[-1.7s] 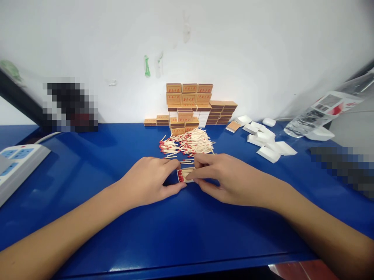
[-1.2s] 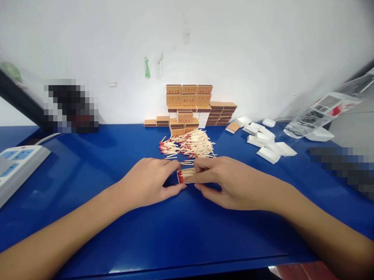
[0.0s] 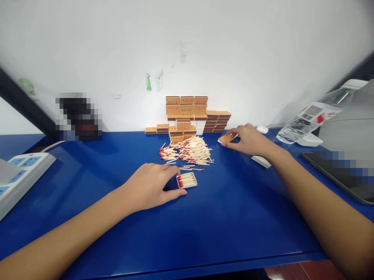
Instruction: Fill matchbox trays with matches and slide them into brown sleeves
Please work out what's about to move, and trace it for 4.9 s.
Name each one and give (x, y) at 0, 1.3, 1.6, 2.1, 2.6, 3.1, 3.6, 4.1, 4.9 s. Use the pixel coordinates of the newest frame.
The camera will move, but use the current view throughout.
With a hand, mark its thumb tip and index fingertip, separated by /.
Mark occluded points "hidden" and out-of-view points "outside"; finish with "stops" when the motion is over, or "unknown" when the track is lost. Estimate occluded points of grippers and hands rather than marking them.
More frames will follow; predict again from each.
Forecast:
white matchbox tray: (187, 180) (187, 179) (192, 172) (196, 157) (196, 154) (196, 152) (201, 157) (194, 149) hidden
brown matchbox sleeve: (227, 138) (179, 158) (176, 158) (177, 158) (177, 157) (177, 153) (183, 158) (183, 151) (146, 126)
left hand: (186, 190)/(177, 177) (176, 169)/(176, 154) (174, 168)/(173, 153) (174, 168)/(176, 152) (174, 168)/(175, 151) (173, 163)/(174, 146) (179, 168)/(179, 149) (181, 162)/(178, 143) (148, 128)/(142, 124)
right hand: (222, 143)/(226, 138) (194, 196)/(190, 171) (200, 180)/(197, 171) (202, 165)/(197, 153) (202, 160)/(198, 150) (199, 160)/(198, 148) (193, 158)/(192, 158) (197, 153)/(181, 141) (197, 152)/(194, 142)

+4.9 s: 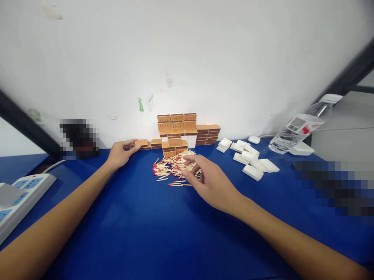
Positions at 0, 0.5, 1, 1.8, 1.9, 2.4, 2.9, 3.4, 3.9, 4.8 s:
white matchbox tray: (241, 159) (241, 159) (240, 158) (171, 205) (175, 204) (172, 203) (171, 203) (169, 198) (173, 197) (173, 198)
bunch of red-tipped matches: hidden hidden hidden hidden hidden (159, 169) (160, 169) (172, 167) (175, 189) (173, 199)
left hand: (143, 146)/(138, 141) (146, 147)/(142, 145) (150, 168)/(150, 162) (175, 218)/(167, 201) (174, 215)/(167, 202) (167, 212)/(159, 205) (166, 212)/(159, 205) (165, 207)/(159, 201) (169, 205)/(166, 195) (171, 206)/(168, 196)
right hand: (184, 172)/(183, 161) (198, 161)/(196, 165) (238, 159)/(242, 159) (172, 206)/(173, 211) (173, 188)/(172, 192) (165, 174)/(164, 170) (164, 177)/(166, 173) (172, 171)/(180, 172) (179, 192)/(183, 194) (183, 197)/(183, 201)

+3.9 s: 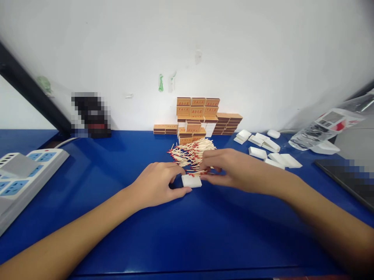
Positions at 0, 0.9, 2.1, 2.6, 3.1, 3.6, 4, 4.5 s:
white matchbox tray: (192, 181) (193, 182) (193, 185) (192, 185) (195, 188) stops
bunch of red-tipped matches: (196, 173) (193, 183) (193, 186) (192, 186) (196, 190) stops
right hand: (202, 177)/(205, 179) (204, 182)/(204, 186) (199, 186)/(205, 190) (194, 186)/(197, 192) (194, 187)/(199, 189) (199, 190)/(203, 193) (202, 191)/(205, 196) (197, 185)/(200, 189)

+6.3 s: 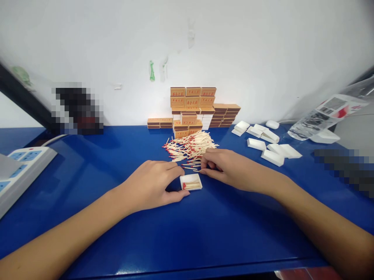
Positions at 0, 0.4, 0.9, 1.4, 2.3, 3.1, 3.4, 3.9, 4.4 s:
bunch of red-tipped matches: (199, 170) (206, 172) (207, 172) (205, 172) (207, 175) (192, 182) (191, 182) hidden hidden
right hand: (201, 169)/(208, 173) (208, 170)/(215, 173) (210, 168)/(215, 170) (204, 172)/(211, 174) (212, 175)/(214, 177) (197, 180)/(199, 182) (196, 178)/(201, 183) (200, 166)/(203, 169) (202, 170)/(206, 170)

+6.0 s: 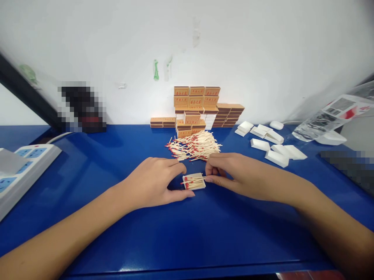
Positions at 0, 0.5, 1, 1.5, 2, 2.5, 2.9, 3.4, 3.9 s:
single matchstick: hidden hidden hidden hidden (195, 173) (194, 172) (194, 160) hidden hidden
left hand: (192, 193)/(181, 179) (179, 183)/(180, 186) (187, 184)/(188, 187) (192, 192)/(187, 185) (189, 189)/(187, 181) (189, 197)/(183, 184) (188, 192)/(180, 183) (187, 190)/(180, 181) (186, 188)/(180, 179)
right hand: (207, 177)/(214, 181) (204, 179)/(210, 182) (201, 178)/(203, 182) (201, 178)/(204, 183) (203, 171)/(205, 174) (201, 168)/(207, 173) (201, 167)/(203, 170) (199, 158)/(200, 161) (200, 176)/(201, 179)

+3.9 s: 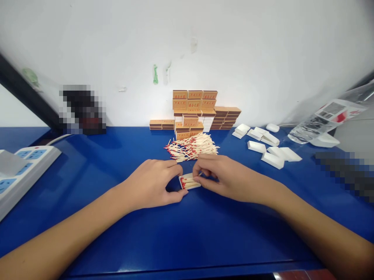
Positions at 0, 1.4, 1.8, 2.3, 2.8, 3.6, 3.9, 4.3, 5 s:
bunch of red-tipped matches: hidden hidden (174, 150) (176, 150) (191, 173) (188, 177) stops
left hand: (185, 189)/(179, 181) (185, 190)/(179, 182) (186, 195)/(179, 187) (184, 192)/(176, 185) (183, 188)/(176, 181) (177, 183)/(174, 183) (176, 183)/(177, 186) (179, 176)/(180, 181) (181, 177)/(183, 180)
right hand: (198, 178)/(199, 181) (197, 178)/(197, 182) (176, 154)/(183, 154) (179, 152)/(185, 153) (196, 174)/(201, 176) (199, 177)/(202, 181) stops

